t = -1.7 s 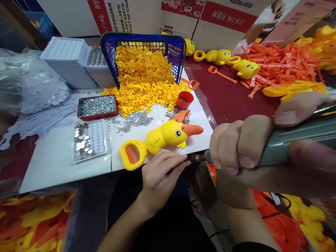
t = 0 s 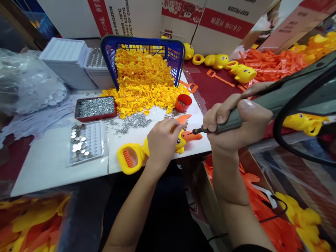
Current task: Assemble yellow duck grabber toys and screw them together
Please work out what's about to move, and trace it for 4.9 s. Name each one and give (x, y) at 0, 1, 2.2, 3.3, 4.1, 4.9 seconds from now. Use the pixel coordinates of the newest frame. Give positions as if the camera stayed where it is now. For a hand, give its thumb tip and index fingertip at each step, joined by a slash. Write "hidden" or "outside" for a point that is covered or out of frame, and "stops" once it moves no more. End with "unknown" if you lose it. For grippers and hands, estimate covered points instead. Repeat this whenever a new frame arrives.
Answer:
gray-green electric screwdriver: (268, 105) (262, 99) (248, 94) (250, 86) (243, 95) (247, 99)
left hand: (182, 125)/(182, 129) (184, 129)/(182, 133) (185, 126)/(179, 133) (189, 137)/(180, 128) (182, 130)/(180, 132) (182, 130)/(181, 132)
right hand: (240, 96)/(248, 97) (247, 91)/(255, 84) (224, 95)/(229, 89) (217, 86)/(223, 88) (215, 92)/(226, 88) (220, 97)/(230, 90)

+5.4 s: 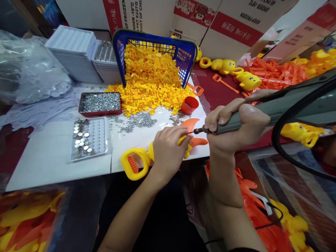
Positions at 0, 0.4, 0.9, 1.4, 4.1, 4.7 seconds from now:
yellow duck grabber toy: (160, 148) (160, 148) (159, 149) (160, 148) (160, 140) (160, 140)
gray-green electric screwdriver: (273, 110) (266, 107) (264, 108) (288, 87) hidden (286, 125)
left hand: (191, 134)/(189, 134) (190, 135)/(188, 133) (192, 138)/(186, 132) (187, 136)/(184, 124) (129, 116)/(135, 119) (134, 125)/(137, 121)
right hand: (237, 105)/(253, 100) (236, 98)/(251, 100) (234, 99)/(245, 101) (208, 102)/(222, 98) unknown

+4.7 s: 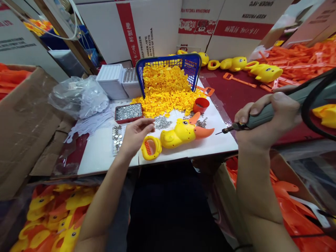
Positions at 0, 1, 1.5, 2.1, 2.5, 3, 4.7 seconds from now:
gray-green electric screwdriver: (284, 106) (317, 141) (315, 144) (313, 148) (312, 130) (281, 94) hidden
left hand: (155, 125)/(156, 122) (207, 158)/(204, 156) (209, 157)/(205, 154) (208, 158)/(205, 154) (190, 129)/(194, 128) (193, 123)/(198, 124) (193, 123)/(195, 126)
right hand: (269, 95)/(270, 104) (299, 128)/(306, 126) (300, 134)/(314, 129) (281, 142)/(304, 131) (288, 115)/(315, 110) (241, 90)/(249, 96) unknown

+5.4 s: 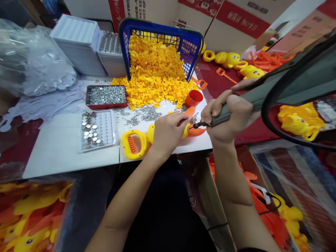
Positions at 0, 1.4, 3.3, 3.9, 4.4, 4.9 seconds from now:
yellow duck grabber toy: (160, 134) (163, 135) (179, 162) (135, 188) (39, 236) (8, 248)
gray-green electric screwdriver: (265, 93) (319, 70) outside (331, 107) (299, 106) (266, 106)
left hand: (187, 119)/(189, 122) (193, 126)/(190, 119) (188, 173)/(185, 143) (105, 183)/(140, 171) outside/(94, 201) outside/(59, 203)
right hand: (227, 92)/(234, 92) (239, 77)/(235, 87) (270, 118)/(318, 109) (157, 160)/(154, 170) (144, 167)/(128, 177) (121, 172)/(127, 191)

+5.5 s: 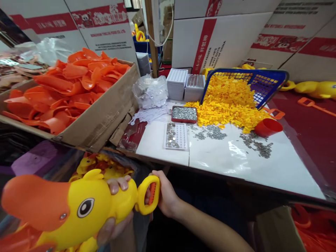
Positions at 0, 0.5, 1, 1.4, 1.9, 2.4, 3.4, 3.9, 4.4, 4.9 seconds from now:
yellow duck grabber toy: (84, 209) (102, 201) (145, 176) (221, 155) (223, 156) (224, 159) stops
white plastic strip with round tab: hidden hidden hidden outside (283, 157) (288, 174) (286, 174) (279, 175) (282, 176) (272, 175)
left hand: (111, 219)/(100, 179) (120, 205)/(119, 180) (157, 186)/(139, 166) (217, 168)/(223, 139) (229, 166)/(226, 144) (228, 167)/(227, 145) (228, 166)/(229, 145) (227, 167)/(231, 144) (228, 168)/(229, 145) (228, 168)/(230, 147)
right hand: (152, 169)/(150, 190) (149, 118)/(150, 117) (180, 102)/(176, 98) (328, 144)/outside (276, 154)/(256, 154) (261, 160)/(252, 158) (260, 160)/(253, 160) (258, 160)/(251, 158) (260, 161)/(254, 160) (260, 161)/(253, 160)

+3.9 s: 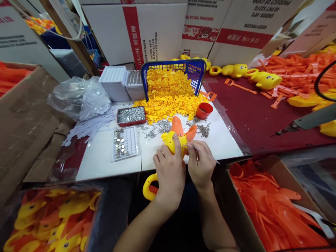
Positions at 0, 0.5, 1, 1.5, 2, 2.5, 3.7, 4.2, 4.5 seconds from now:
yellow duck grabber toy: (172, 150) (173, 150) (173, 151) (173, 153) (175, 165) (179, 166) (164, 158) (138, 168) (139, 170)
white plastic strip with round tab: (203, 154) (204, 155) (199, 156) (195, 155) (198, 156) (198, 155) (172, 176) (160, 228) (162, 227)
left hand: (177, 157)/(174, 135) (177, 157)/(174, 136) (176, 158)/(175, 138) (179, 162)/(176, 141) (167, 142)/(165, 149) (166, 140)/(163, 155) (149, 145)/(128, 130) (121, 202)/(101, 150) (108, 218)/(101, 147)
right hand: (189, 146)/(184, 146) (190, 146)/(185, 147) (190, 146)/(185, 147) (188, 147)/(183, 146) (188, 148)/(184, 150) (189, 148)/(185, 149) (189, 151)/(182, 145) (188, 149)/(186, 165) (189, 148)/(187, 167)

